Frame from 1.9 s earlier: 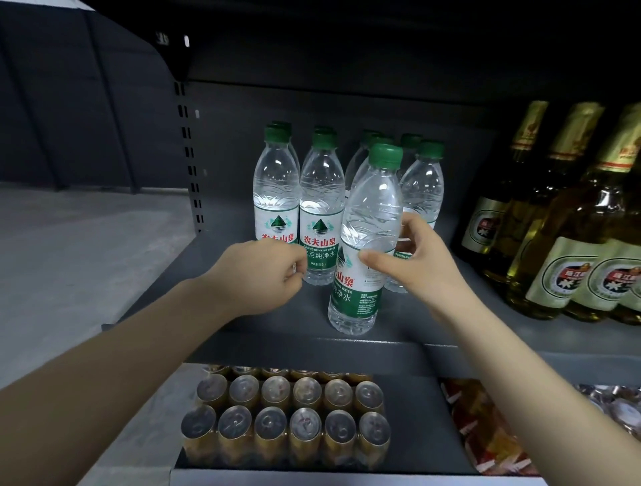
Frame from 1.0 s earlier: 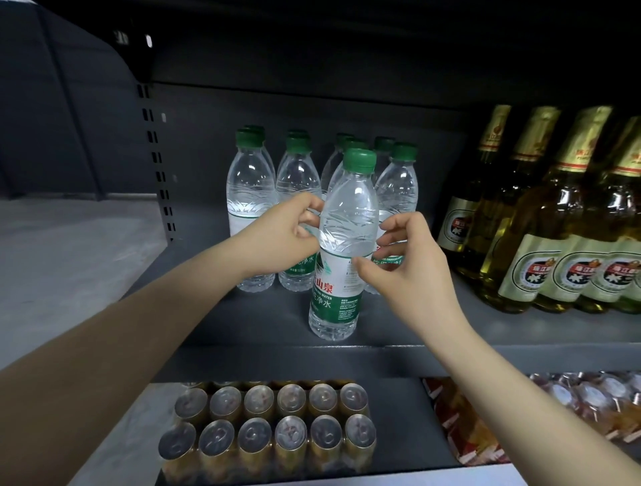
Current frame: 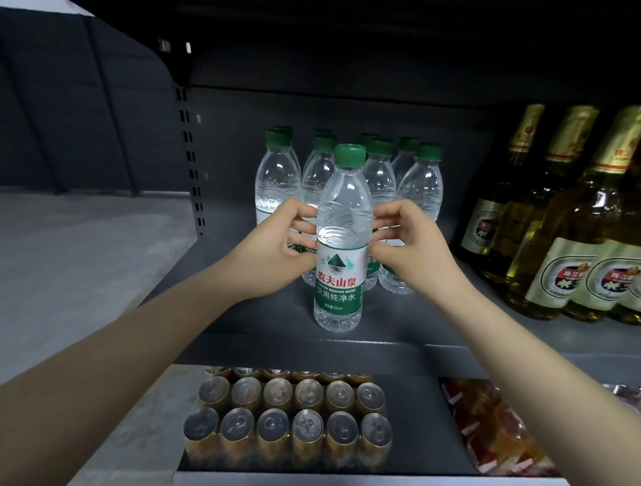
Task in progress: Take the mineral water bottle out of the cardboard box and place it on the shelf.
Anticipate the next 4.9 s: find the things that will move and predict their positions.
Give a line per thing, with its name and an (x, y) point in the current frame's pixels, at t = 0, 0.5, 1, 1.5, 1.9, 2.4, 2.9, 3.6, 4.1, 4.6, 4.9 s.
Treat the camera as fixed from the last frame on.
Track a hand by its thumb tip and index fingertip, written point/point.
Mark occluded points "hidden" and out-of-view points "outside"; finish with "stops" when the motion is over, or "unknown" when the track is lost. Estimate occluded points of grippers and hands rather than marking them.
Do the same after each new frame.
clear water bottle with green cap: (344, 241) (339, 240) (339, 241) (331, 240) (302, 239) (279, 233) (274, 231) (279, 227) stops
left hand: (322, 251)/(325, 214) (312, 261)/(320, 212) (285, 283)/(304, 263) (300, 282)/(311, 243) (267, 280)/(282, 242) (255, 279)/(258, 237) (262, 282)/(253, 238) (263, 283)/(255, 234) (270, 298)/(275, 262) (301, 340)/(311, 315) (294, 389)/(309, 356)
right hand: (367, 246)/(369, 216) (362, 242)/(361, 214) (351, 294)/(361, 259) (342, 295)/(353, 259) (310, 293)/(321, 260) (289, 285)/(300, 253) (283, 280)/(296, 249) (286, 279)/(300, 248) (305, 302)/(311, 273) (349, 338)/(343, 305) (365, 372)/(355, 337)

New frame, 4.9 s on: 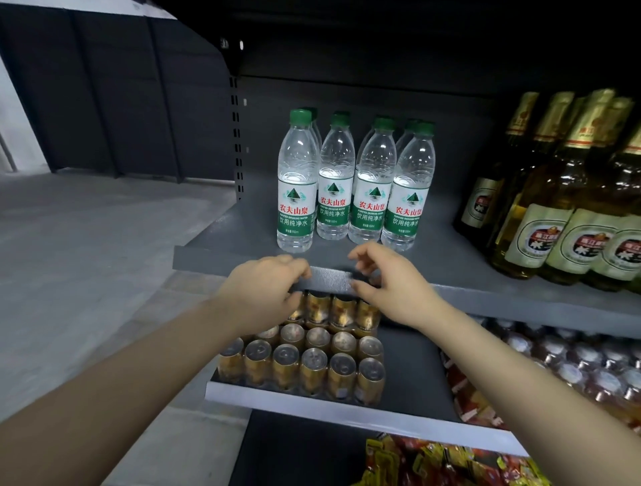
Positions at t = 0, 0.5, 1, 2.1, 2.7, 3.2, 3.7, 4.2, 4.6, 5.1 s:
left hand: (299, 281)/(312, 266) (285, 366)/(298, 344) (338, 477)/(356, 443) outside outside outside outside outside outside outside
right hand: (351, 280)/(347, 256) (367, 362)/(357, 324) outside/(450, 430) outside outside outside outside outside outside outside

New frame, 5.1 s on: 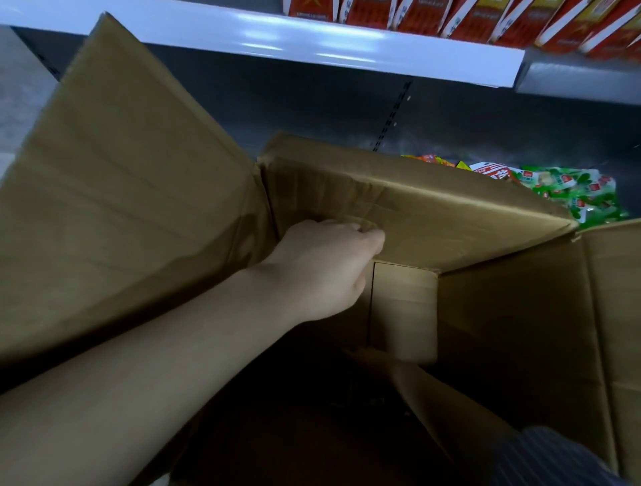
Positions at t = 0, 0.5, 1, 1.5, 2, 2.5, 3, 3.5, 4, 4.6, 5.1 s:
clear water bottle with green cap: (369, 383) (374, 378) (373, 354) (390, 332) (477, 303) hidden hidden hidden hidden hidden hidden
left hand: (372, 251)/(384, 238) (377, 254)/(392, 241) (406, 239)/(420, 220) (466, 195)/(481, 160) unknown
right hand: (344, 348)/(348, 344) (350, 340)/(349, 348) (358, 357)/(355, 325) (380, 344)/(382, 286) (448, 331)/(471, 253) unknown

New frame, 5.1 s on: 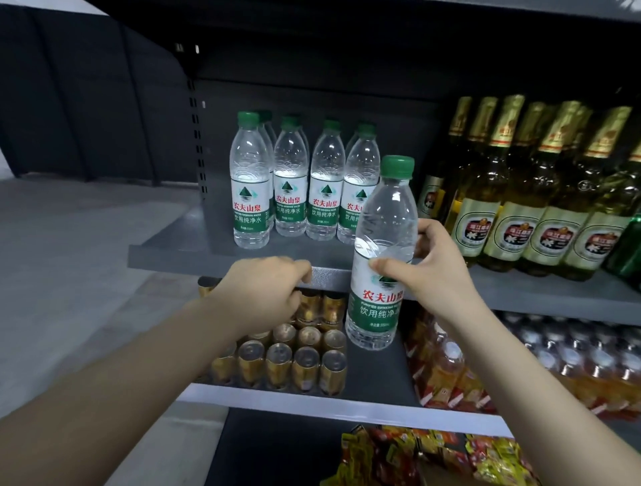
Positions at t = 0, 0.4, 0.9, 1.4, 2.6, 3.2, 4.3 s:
clear water bottle with green cap: (383, 256) (364, 208) (343, 180) (331, 193) (332, 196) (325, 194) (285, 185)
left hand: (299, 276)/(311, 268) (287, 249)/(295, 243) (287, 227)/(297, 222) (294, 226)/(303, 219) (270, 232)/(280, 231) (268, 234)/(276, 232) (256, 235)/(263, 234)
right hand: (370, 261)/(396, 228) (352, 209)/(379, 182) (333, 183)/(357, 158) (321, 196)/(345, 174) (328, 248)/(343, 215) (318, 245)/(335, 213) (286, 232)/(302, 204)

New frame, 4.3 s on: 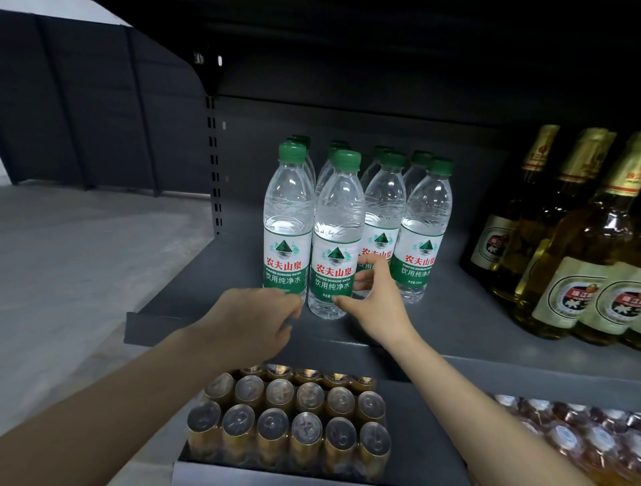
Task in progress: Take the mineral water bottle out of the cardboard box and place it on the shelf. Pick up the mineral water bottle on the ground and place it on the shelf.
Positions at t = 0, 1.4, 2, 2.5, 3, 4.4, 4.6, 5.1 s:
left hand: (299, 306)/(304, 300) (334, 380)/(339, 367) outside/(300, 463) outside unknown
right hand: (332, 295)/(354, 260) (391, 363)/(395, 341) (398, 447)/(392, 425) outside outside unknown

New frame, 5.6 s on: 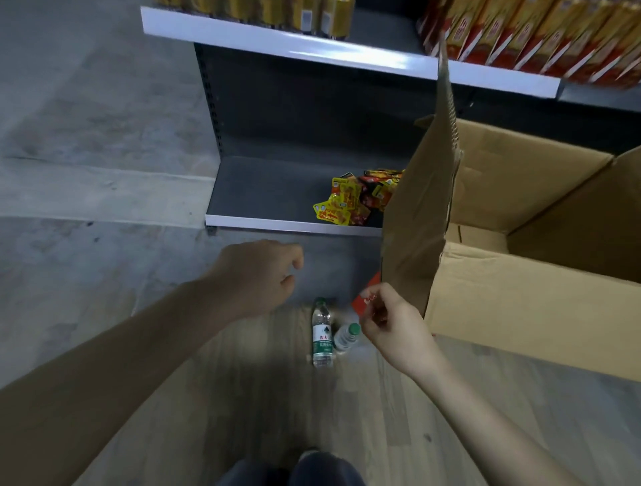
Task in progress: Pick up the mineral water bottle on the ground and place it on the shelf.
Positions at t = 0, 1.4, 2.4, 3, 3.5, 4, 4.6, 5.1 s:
clear water bottle with green cap: (348, 336) (348, 336) (346, 334) (349, 323) (340, 311) (330, 270) (374, 82) outside
left hand: (295, 267)/(302, 255) (322, 313)/(326, 308) (318, 311)/(321, 305) (321, 304)/(323, 300) (308, 286)/(313, 279) (280, 237)/(287, 230) (280, 46)/(294, 49) outside
right hand: (360, 317)/(359, 298) (361, 349)/(369, 338) (343, 345)/(349, 327) (345, 334)/(354, 314) (333, 326)/(344, 300) (325, 294)/(338, 259) (349, 137)/(381, 72) outside

